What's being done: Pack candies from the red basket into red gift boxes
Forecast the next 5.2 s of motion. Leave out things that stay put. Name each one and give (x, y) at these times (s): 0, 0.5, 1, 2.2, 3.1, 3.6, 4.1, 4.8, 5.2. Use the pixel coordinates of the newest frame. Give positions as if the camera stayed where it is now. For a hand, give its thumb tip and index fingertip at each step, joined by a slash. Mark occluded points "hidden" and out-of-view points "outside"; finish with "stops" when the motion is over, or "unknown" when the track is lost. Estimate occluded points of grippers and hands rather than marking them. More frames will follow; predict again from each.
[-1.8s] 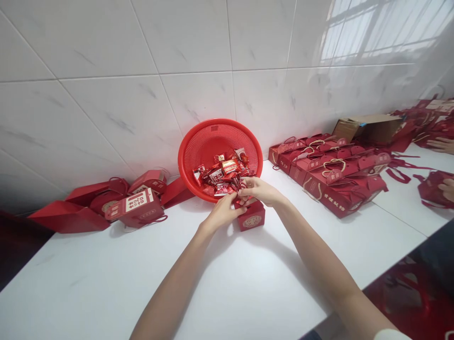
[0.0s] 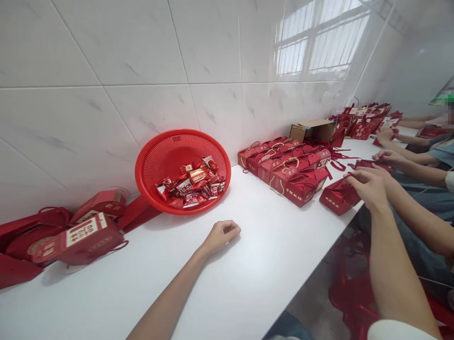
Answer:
red gift box with round gold emblem: (340, 195) (335, 193) (327, 189) stops
red gift box with cream label: (91, 239) (91, 239) (91, 239) hidden (219, 232) (213, 238) stops

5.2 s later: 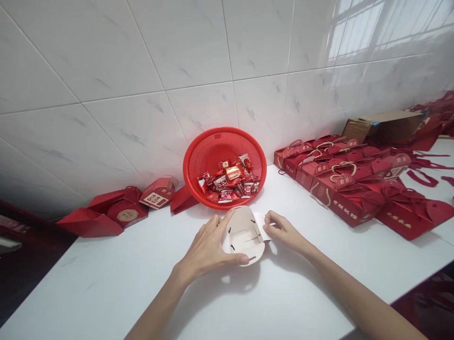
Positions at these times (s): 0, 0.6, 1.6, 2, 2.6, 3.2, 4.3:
left hand: (249, 259)/(235, 209) (246, 266)/(241, 205) (222, 200)/(225, 192) (224, 193)/(226, 190) (219, 176)/(220, 174) (209, 168)/(209, 166) (245, 177)/(247, 175)
right hand: (261, 225)/(269, 227) (262, 224)/(269, 225) (274, 214)/(271, 205) (272, 214)/(269, 209) (256, 181)/(256, 180) (248, 166)/(249, 166) (245, 162)/(244, 164)

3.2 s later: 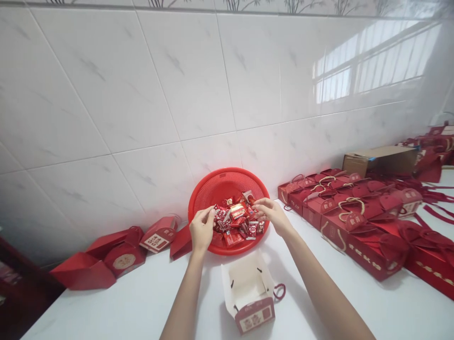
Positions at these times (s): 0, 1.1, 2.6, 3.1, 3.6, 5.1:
bunch of red and white wrapped candies: hidden (251, 204) (261, 200) (261, 197) (259, 201) (269, 203)
left hand: (215, 208)/(215, 206) (250, 217)/(253, 215) (214, 206)/(220, 200) (230, 193)/(231, 192) (251, 199)/(247, 197) (218, 203)/(217, 201)
right hand: (253, 206)/(255, 206) (250, 203)/(249, 204) (260, 197)/(258, 196) (261, 196)/(258, 194) (259, 196)/(259, 195) (264, 196)/(266, 194)

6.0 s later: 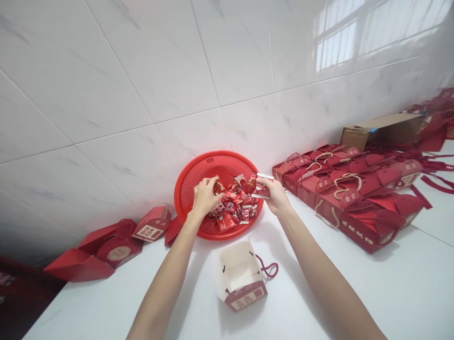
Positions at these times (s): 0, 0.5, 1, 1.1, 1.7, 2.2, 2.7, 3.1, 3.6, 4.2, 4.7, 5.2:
bunch of red and white wrapped candies: (260, 187) (260, 187) (261, 186) (261, 186) (260, 186) (260, 186) (251, 190) (243, 198) (238, 203) (237, 203) (241, 201) (237, 202)
red and gold candy packet: (217, 189) (208, 192) (202, 195) stops
left hand: (221, 193)/(219, 179) (217, 191)/(220, 184) (238, 201)/(246, 197) (239, 204)/(245, 196) (236, 207)/(239, 196) (228, 206)/(239, 201) (234, 199)/(230, 186) (227, 205)/(222, 191) (226, 205)/(223, 193) (234, 209)/(230, 198) (222, 208)/(218, 201) (221, 206)/(217, 191)
right hand: (254, 179)/(256, 177) (254, 179)/(256, 177) (255, 178)/(257, 177) (255, 178)/(257, 177) (255, 179)/(256, 177) (255, 179)/(256, 177) (248, 183)/(248, 182) (237, 193)/(239, 193) (233, 198)/(235, 199) (230, 200)/(231, 200) (231, 197)/(234, 195) (229, 200)/(229, 196)

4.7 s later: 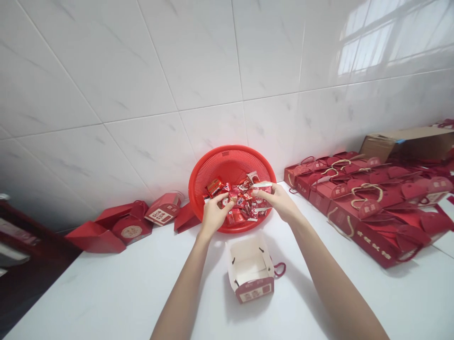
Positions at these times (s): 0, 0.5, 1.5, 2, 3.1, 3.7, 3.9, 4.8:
bunch of red and white wrapped candies: (258, 195) (254, 197) (250, 199) (246, 199) (248, 195) (247, 195) (247, 194) (236, 194)
left hand: (235, 202)/(231, 194) (237, 198)/(232, 184) (237, 198)/(234, 191) (233, 195)/(227, 191) (247, 204)/(240, 191) (244, 207)/(238, 191) (245, 205)/(239, 191) (238, 201)/(235, 190)
right hand: (249, 191)/(250, 189) (247, 193)/(246, 190) (246, 194)/(244, 192) (246, 191)/(238, 190) (249, 187)/(242, 186) (248, 190)/(244, 187) (247, 190)/(245, 187) (251, 209)/(229, 191)

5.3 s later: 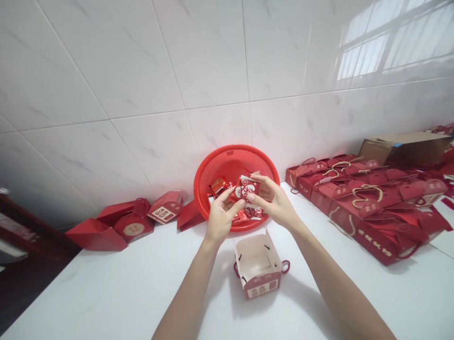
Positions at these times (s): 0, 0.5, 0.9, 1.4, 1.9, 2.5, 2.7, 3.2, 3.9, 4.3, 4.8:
bunch of red and white wrapped candies: (246, 190) (252, 193) (263, 188) (274, 198) (299, 186) (301, 186) (301, 185) (300, 186) (291, 188) (288, 189) (268, 217)
small red candy with white label: hidden hidden hidden hidden hidden hidden hidden hidden (243, 194) (247, 199) (255, 267)
left hand: (249, 200)/(241, 186) (251, 203)/(243, 187) (252, 203)/(247, 190) (244, 202)/(243, 195) (240, 195)/(246, 190) (239, 189)/(243, 180) (241, 187)/(242, 180) (239, 185)/(242, 181) (242, 193)/(237, 190) (245, 199)/(240, 193) (247, 227)/(252, 222)
right hand: (248, 197)/(246, 177) (253, 190)/(246, 190) (262, 187)/(254, 180) (275, 196)/(262, 190) (299, 181)/(287, 182) (301, 180)/(287, 177) (302, 180)/(290, 178) (299, 180)/(285, 173) (291, 183)/(277, 178) (288, 183)/(275, 179) (267, 213)/(257, 216)

